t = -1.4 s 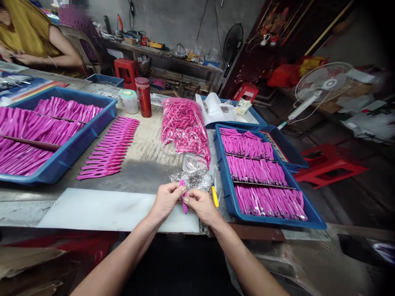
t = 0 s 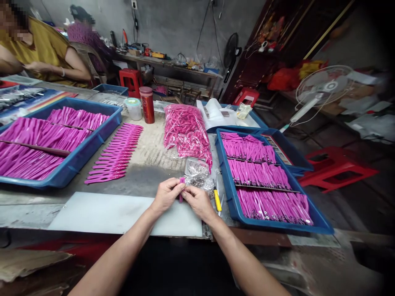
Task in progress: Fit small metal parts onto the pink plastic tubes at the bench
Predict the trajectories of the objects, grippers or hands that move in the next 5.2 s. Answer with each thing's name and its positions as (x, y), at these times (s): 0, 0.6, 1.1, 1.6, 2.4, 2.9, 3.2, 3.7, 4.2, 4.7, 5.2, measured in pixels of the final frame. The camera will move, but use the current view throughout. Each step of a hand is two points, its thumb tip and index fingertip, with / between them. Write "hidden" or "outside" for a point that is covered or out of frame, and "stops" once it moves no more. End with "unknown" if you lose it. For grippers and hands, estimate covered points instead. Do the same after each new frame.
pink plastic tube pair: (181, 189) (182, 201) (182, 211) (178, 189) (176, 187) (175, 187) (176, 187) (175, 186) (175, 186) (175, 187) (181, 196)
glossy magenta tapered cap: hidden hidden hidden hidden hidden hidden hidden hidden hidden (195, 148) (198, 189)
left hand: (185, 185)/(184, 192) (189, 195)/(183, 204) (193, 206)/(188, 214) (178, 190)/(180, 190) (175, 188)/(177, 188) (174, 188)/(176, 188) (174, 188)/(177, 188) (174, 189)/(177, 187) (174, 188)/(177, 187) (174, 189)/(177, 187) (180, 199)/(182, 196)
right hand: (182, 192)/(181, 199) (190, 192)/(191, 200) (191, 199)/(197, 209) (183, 174)/(186, 184) (180, 151)/(177, 152) (186, 135)/(183, 131) (190, 131)/(186, 131) (185, 143)/(185, 142) (185, 143)/(185, 145) (194, 151)/(192, 152) (197, 191)/(193, 190)

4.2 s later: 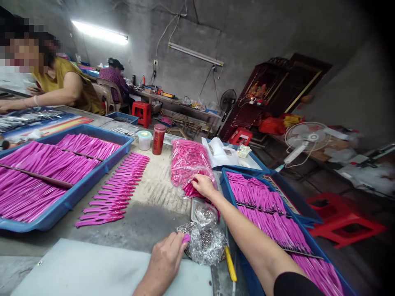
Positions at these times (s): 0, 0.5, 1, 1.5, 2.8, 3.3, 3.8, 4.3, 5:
pink plastic tube pair: (185, 239) (185, 240) (195, 258) (201, 271) (202, 291) (203, 295) (202, 293) (194, 273) (193, 273)
glossy magenta tapered cap: hidden (208, 191) (216, 249) (217, 267) (212, 290) (212, 295) (211, 292) (202, 273) (202, 272)
left hand: (184, 243)/(186, 239) (184, 244)/(187, 240) (194, 264)/(195, 256) (200, 277)/(200, 270) outside outside outside (195, 278)/(190, 278) (194, 276)/(189, 279)
right hand: (193, 181)/(193, 182) (207, 195)/(204, 195) (215, 253)/(209, 250) (217, 270)/(210, 266) (212, 295)/(205, 294) outside outside/(202, 293) (217, 245)/(210, 243) (208, 237)/(206, 239)

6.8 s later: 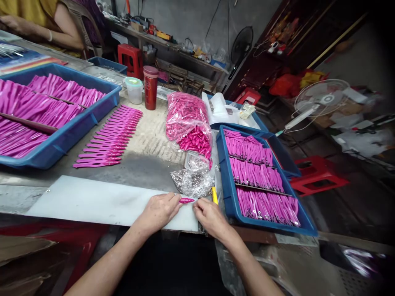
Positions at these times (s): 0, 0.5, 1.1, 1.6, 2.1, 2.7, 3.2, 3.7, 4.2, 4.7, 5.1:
right hand: (197, 206)/(197, 213) (196, 207)/(195, 212) (192, 202)/(194, 210) (190, 199)/(189, 207) (198, 184)/(195, 188) (196, 181)/(195, 183) (198, 180)/(196, 183) (199, 203)/(199, 211) (197, 208)/(196, 215) (197, 207)/(196, 213) (190, 203)/(190, 210)

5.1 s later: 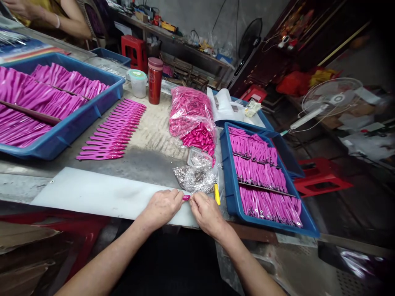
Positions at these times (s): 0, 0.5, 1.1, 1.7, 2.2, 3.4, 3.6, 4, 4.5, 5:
right hand: (192, 199)/(191, 206) (190, 198)/(189, 205) (190, 198)/(189, 206) (190, 197)/(190, 206) (190, 196)/(189, 204) (190, 197)/(188, 205) (190, 198)/(190, 205) (192, 197)/(191, 195) (188, 196)/(188, 205) (186, 200)/(185, 208)

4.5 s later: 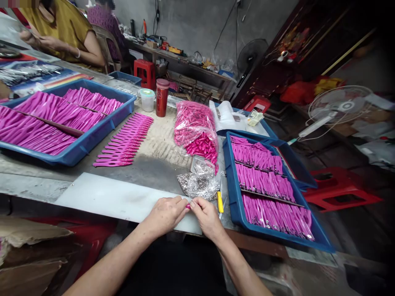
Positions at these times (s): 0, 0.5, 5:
right hand: (191, 201)/(191, 210) (189, 205)/(188, 214) (252, 176)/(253, 182)

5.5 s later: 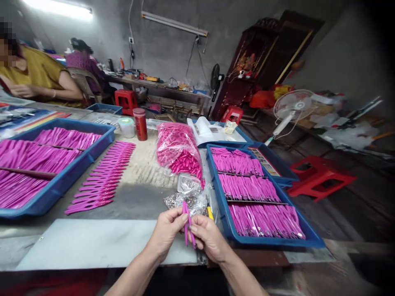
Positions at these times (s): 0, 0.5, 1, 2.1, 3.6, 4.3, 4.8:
pink plastic tube: (185, 223) (181, 226) (182, 229) (182, 230) (182, 228) (173, 208) (171, 206)
pink plastic tube: (191, 226) (187, 229) (187, 229) (184, 230) (184, 229) (174, 210) (173, 207)
left hand: (190, 215)/(192, 219) (187, 218)/(187, 221) (188, 221)/(187, 224) (187, 223)/(186, 228) (188, 229)/(189, 235) (171, 211)/(172, 211) (169, 209)/(171, 209)
right hand: (190, 225)/(191, 232) (186, 226)/(187, 234) (186, 228)/(186, 235) (184, 230)/(182, 237) (188, 219)/(192, 231) (181, 170)/(181, 175) (178, 168)/(177, 169)

